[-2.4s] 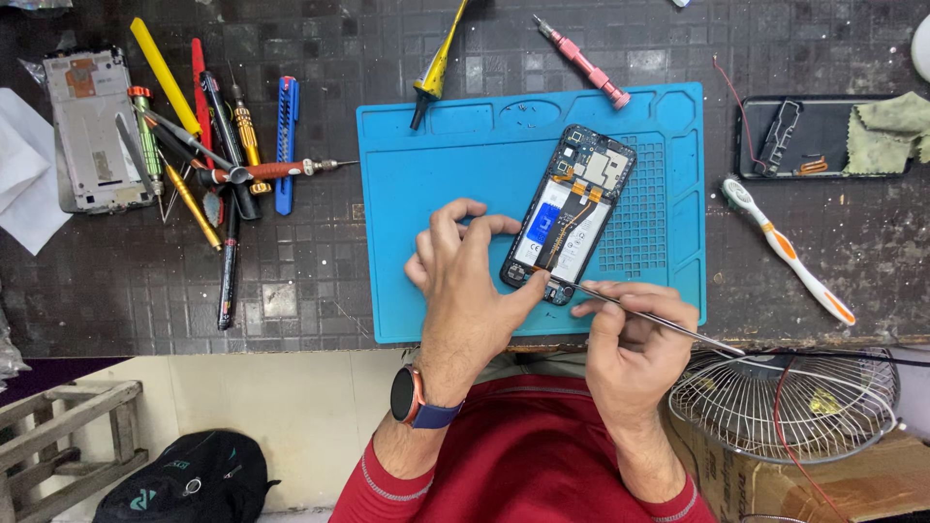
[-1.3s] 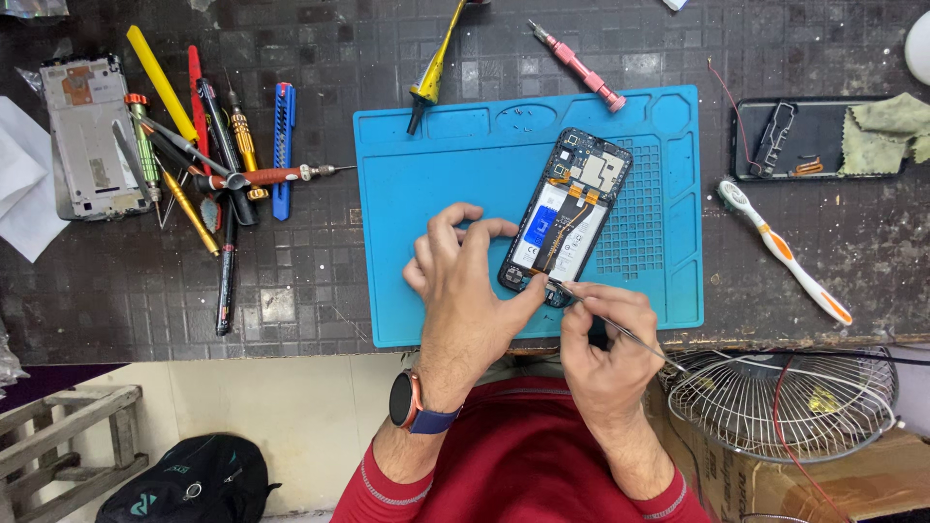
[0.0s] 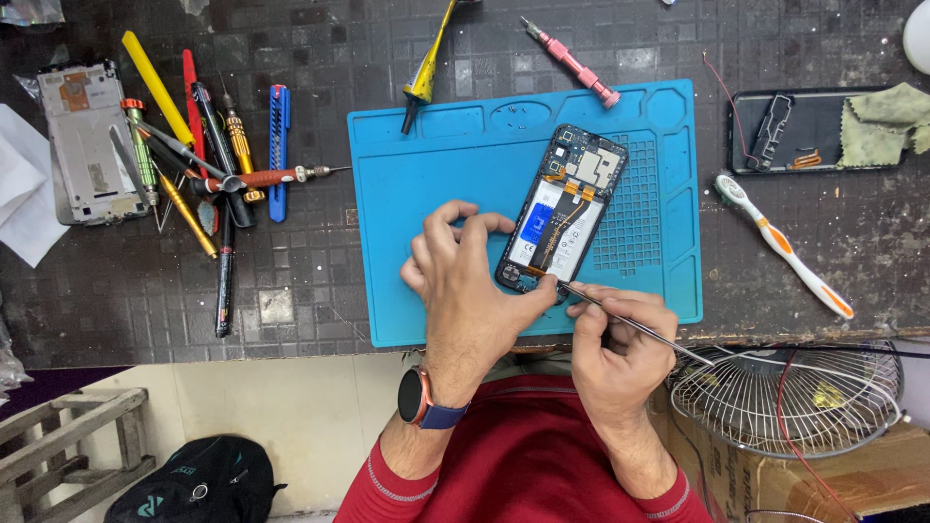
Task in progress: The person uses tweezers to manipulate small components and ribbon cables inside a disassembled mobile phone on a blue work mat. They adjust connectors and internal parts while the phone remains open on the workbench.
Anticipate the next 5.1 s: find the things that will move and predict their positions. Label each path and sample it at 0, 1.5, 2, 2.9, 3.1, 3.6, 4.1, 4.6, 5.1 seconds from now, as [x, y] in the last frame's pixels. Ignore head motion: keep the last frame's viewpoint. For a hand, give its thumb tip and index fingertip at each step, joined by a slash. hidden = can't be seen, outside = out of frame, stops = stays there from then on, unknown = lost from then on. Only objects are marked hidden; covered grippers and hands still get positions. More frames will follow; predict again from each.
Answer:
opened smartphone with exposed battery: [562, 212] [563, 211] [561, 212] [561, 214] [561, 216] [554, 241] [528, 261] stops
metal tweezers: [639, 325] [645, 326] [652, 316] [661, 281] [666, 272] [713, 270] [683, 275] [657, 281] [657, 278]
left hand: [550, 280]/[502, 227] [550, 280]/[503, 226] [549, 281]/[503, 226] [550, 285]/[503, 227] [577, 293]/[508, 214] [534, 306]/[509, 220] [543, 312]/[510, 228] [556, 300]/[517, 227] [557, 299]/[519, 225]
right hand: [590, 302]/[615, 297] [600, 303]/[625, 298] [604, 296]/[631, 289] [612, 266]/[635, 255] [618, 260]/[641, 248] [665, 265]/[692, 250] [651, 279]/[660, 264] [630, 285]/[638, 271] [627, 282]/[636, 269]

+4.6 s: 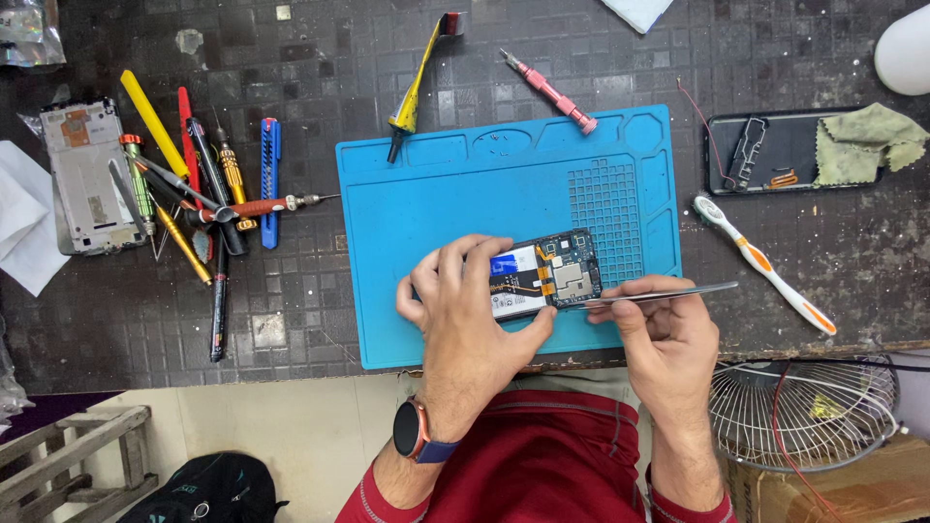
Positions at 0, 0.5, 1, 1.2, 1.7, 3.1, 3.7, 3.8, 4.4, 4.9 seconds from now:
metal tweezers: [648, 296] [648, 294] [640, 277] [638, 272] [639, 271] [643, 271] [652, 267] [648, 270] stops
right hand: [621, 301]/[629, 287] [619, 299]/[627, 284] [613, 290]/[617, 275] [614, 287]/[615, 272] [614, 285]/[614, 270] [617, 284]/[619, 270] [624, 281]/[626, 266] [621, 283]/[623, 269] [614, 287]/[616, 272] [613, 286]/[615, 276]

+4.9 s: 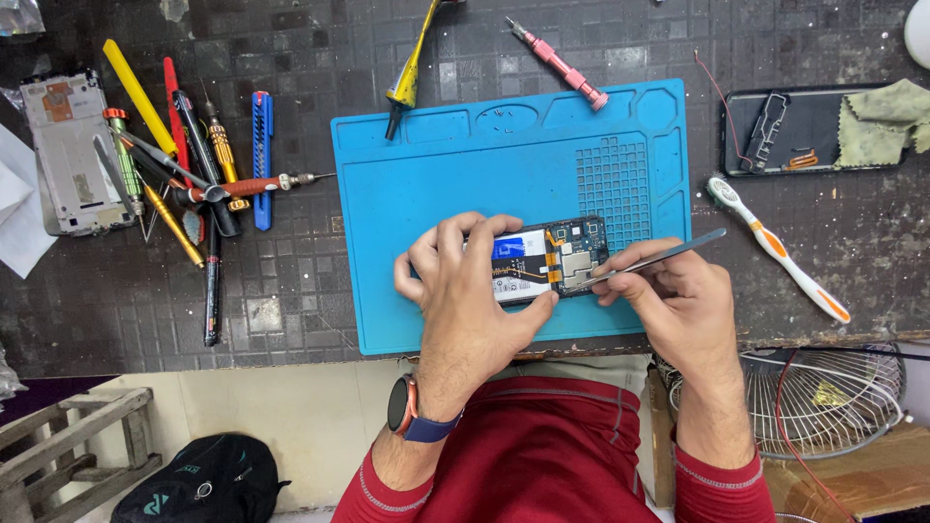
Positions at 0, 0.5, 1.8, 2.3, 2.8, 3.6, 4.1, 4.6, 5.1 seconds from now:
opened smartphone with exposed battery: [525, 264] [524, 264] [516, 249] stops
metal tweezers: [648, 260] [672, 270] [634, 267] [628, 276] [633, 273] [634, 274] [647, 268] [699, 286] [569, 318]
left hand: [549, 305]/[512, 227] [549, 307]/[515, 230] [535, 300]/[538, 281] [537, 301]/[540, 284] [539, 301]/[541, 290] [527, 299]/[546, 291] stops
right hand: [616, 272]/[618, 262] [631, 278]/[643, 261] [599, 281]/[593, 270] [593, 285]/[588, 277] [596, 282]/[593, 276] [596, 283]/[591, 278] [605, 278]/[608, 267] [648, 288]/[639, 276] [578, 318]/[560, 289]

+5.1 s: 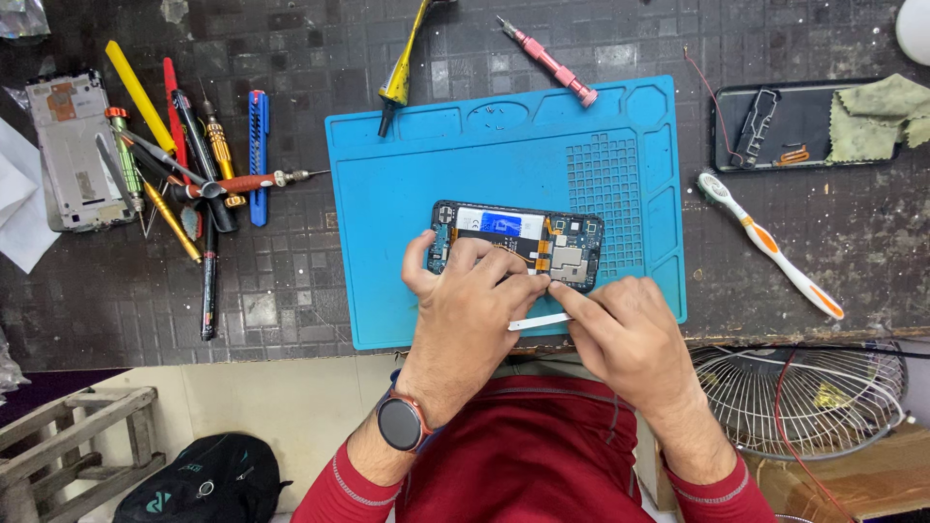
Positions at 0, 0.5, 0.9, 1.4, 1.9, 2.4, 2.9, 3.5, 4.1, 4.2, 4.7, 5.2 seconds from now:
opened smartphone with exposed battery: [516, 247] [514, 247] [518, 246] [518, 244] [515, 246] [510, 243] [513, 248] [498, 257] [507, 249] [512, 249] [523, 264] [529, 276]
metal tweezers: [567, 317] [562, 317] [560, 316] [572, 314] [562, 323] [577, 313] [586, 315] [598, 307] [604, 312] [588, 302] [570, 273] [577, 254]
left hand: [529, 294]/[541, 284] [530, 294]/[541, 285] [532, 294]/[542, 285] [516, 291]/[537, 285] [517, 294]/[537, 285] [521, 291]/[532, 283] [516, 294]/[503, 207] [532, 281]/[452, 214] [527, 251]/[444, 212] [501, 240]/[443, 212] [475, 247]/[495, 183] [480, 280]/[495, 232]
right hand: [576, 317]/[557, 287] [574, 318]/[552, 285] [575, 315]/[554, 281] [585, 312]/[563, 277] [572, 312]/[549, 281] [584, 306]/[561, 276] [584, 299]/[575, 277] [577, 299]/[582, 275] [539, 322]/[590, 281] [512, 336]/[589, 275] [528, 331]/[566, 246] [557, 323]/[559, 235]

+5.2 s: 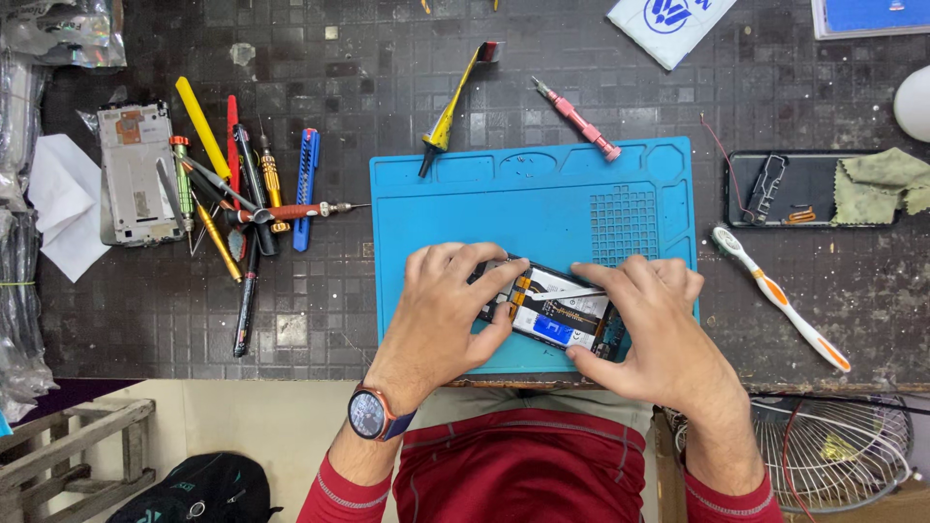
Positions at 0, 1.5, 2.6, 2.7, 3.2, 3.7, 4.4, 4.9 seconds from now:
metal tweezers: [596, 291] [563, 287] [603, 312] [608, 314] [622, 323] [632, 328] [641, 329] [650, 305]
right hand: [574, 356]/[580, 271] [546, 326]/[541, 258] [560, 374]/[578, 282] [565, 376]/[586, 285] [578, 371]/[607, 290] [580, 373]/[624, 298] [588, 371]/[621, 298] [607, 357]/[630, 285]

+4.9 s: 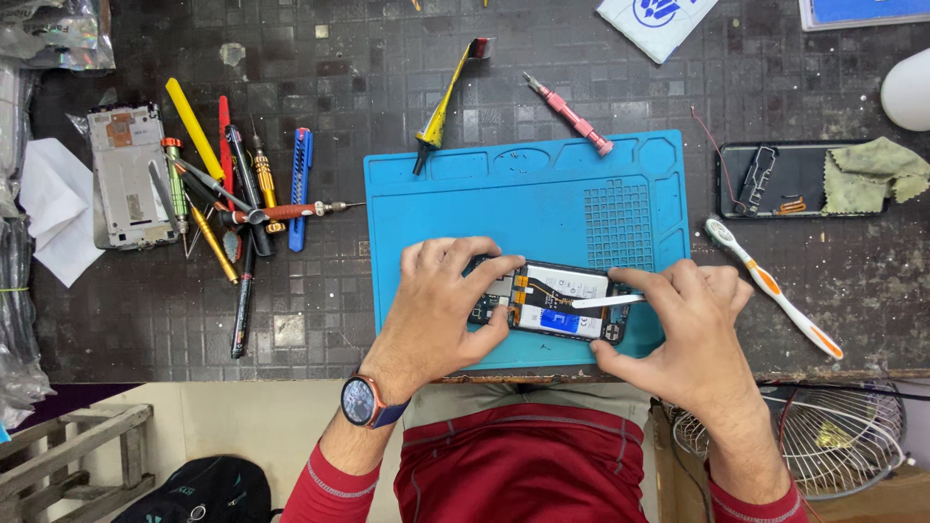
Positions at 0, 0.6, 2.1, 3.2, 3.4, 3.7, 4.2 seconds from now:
opened smartphone with exposed battery: [549, 299] [549, 302] [529, 300] stops
metal tweezers: [639, 298] [663, 277] [580, 251] [601, 243] [600, 243] [595, 245] [603, 243]
right hand: [598, 350]/[619, 279] [652, 288]/[632, 276] [542, 260]/[556, 250] [556, 253]/[570, 245] [555, 254]/[568, 246] [552, 257]/[567, 250] [560, 252]/[575, 244]

